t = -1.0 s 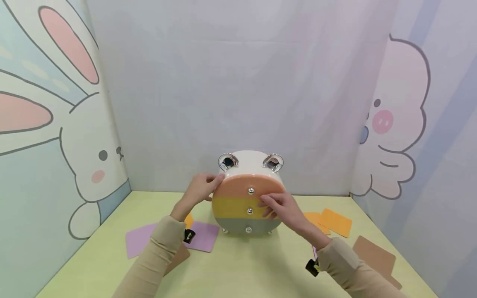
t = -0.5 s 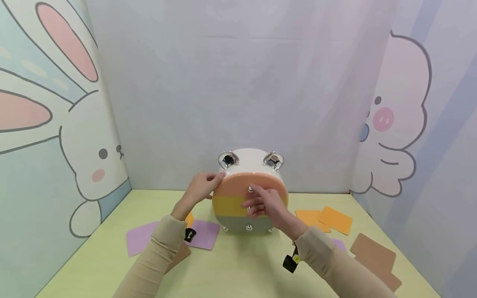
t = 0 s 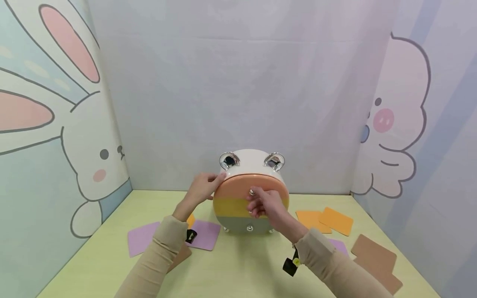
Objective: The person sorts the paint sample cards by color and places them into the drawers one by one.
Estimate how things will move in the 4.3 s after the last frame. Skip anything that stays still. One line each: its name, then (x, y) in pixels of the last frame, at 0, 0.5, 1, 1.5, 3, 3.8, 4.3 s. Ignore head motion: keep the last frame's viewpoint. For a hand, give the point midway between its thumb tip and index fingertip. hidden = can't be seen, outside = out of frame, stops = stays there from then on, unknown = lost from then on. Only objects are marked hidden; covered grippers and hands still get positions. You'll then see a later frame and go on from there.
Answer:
peach drawer with silver knob: (251, 187) (252, 191) (253, 194) (253, 199) (253, 213) stops
right hand: (248, 196) (249, 202) (251, 208) (251, 216) (253, 238) (329, 209) (337, 222)

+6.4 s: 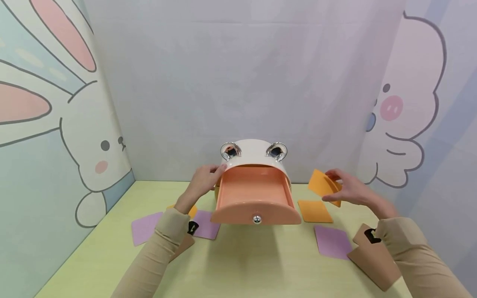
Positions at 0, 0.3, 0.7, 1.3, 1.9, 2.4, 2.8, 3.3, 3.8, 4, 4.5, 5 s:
orange paint sample card: (325, 187) (317, 183) (305, 181) (278, 180) (262, 179) (261, 196) stops
orange paint sample card: (315, 211) (315, 211) (315, 211) (315, 211) (315, 211) (315, 211) (315, 211) (312, 211) (312, 212) (312, 212) (312, 211) (310, 195)
right hand: (328, 189) (319, 186) (306, 186) (280, 185) (263, 183) (270, 175) (299, 188) (310, 216) (309, 215) (309, 215) (308, 213) (307, 194)

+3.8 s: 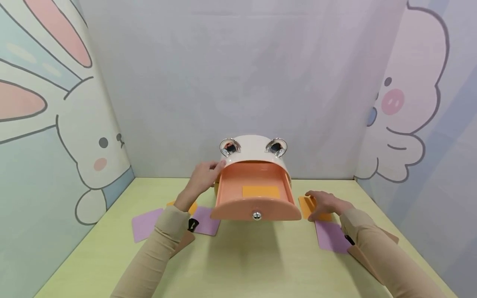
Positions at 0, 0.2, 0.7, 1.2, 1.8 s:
orange paint sample card: (312, 208) (312, 209) (312, 207) (310, 191) (314, 179)
right hand: (310, 211) (309, 211) (308, 209) (307, 190) (310, 178)

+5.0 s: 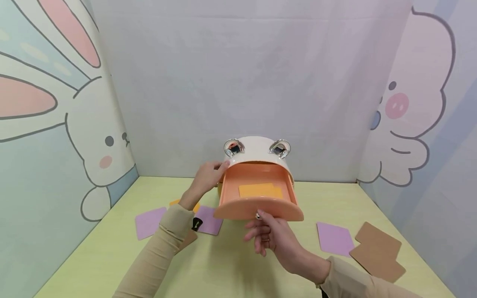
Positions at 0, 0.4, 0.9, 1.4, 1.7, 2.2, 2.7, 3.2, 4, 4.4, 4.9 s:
peach drawer with silver knob: (259, 202) (259, 201) (260, 195) (259, 186) (258, 181) (258, 182) (257, 188) (259, 197) (259, 205) stops
left hand: (229, 166) (229, 166) (229, 167) (229, 167) (229, 168) (229, 168) (229, 167) (229, 166) (229, 166) (226, 169) (200, 189)
right hand: (252, 222) (254, 222) (255, 213) (254, 201) (254, 195) (255, 194) (253, 204) (256, 218) (257, 230) (256, 231) (269, 240)

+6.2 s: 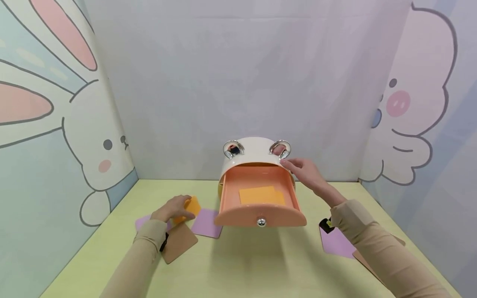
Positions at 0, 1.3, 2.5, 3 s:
orange paint sample card: (186, 209) (185, 210) (198, 188) (223, 182)
left hand: (190, 210) (184, 205) (197, 181) (215, 180)

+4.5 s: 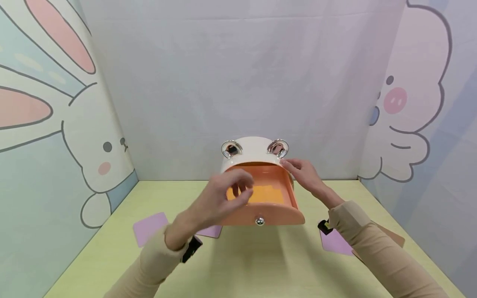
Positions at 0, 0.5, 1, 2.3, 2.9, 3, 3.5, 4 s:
peach drawer with silver knob: (259, 207) (259, 207) (259, 207) (255, 186) (255, 178) (255, 175) stops
yellow drawer with silver knob: hidden hidden hidden (279, 199) (279, 199) (279, 199) (279, 199) (255, 195)
left hand: (253, 195) (273, 237) (271, 225) (264, 197) (263, 186) (263, 185) (264, 181) (262, 205)

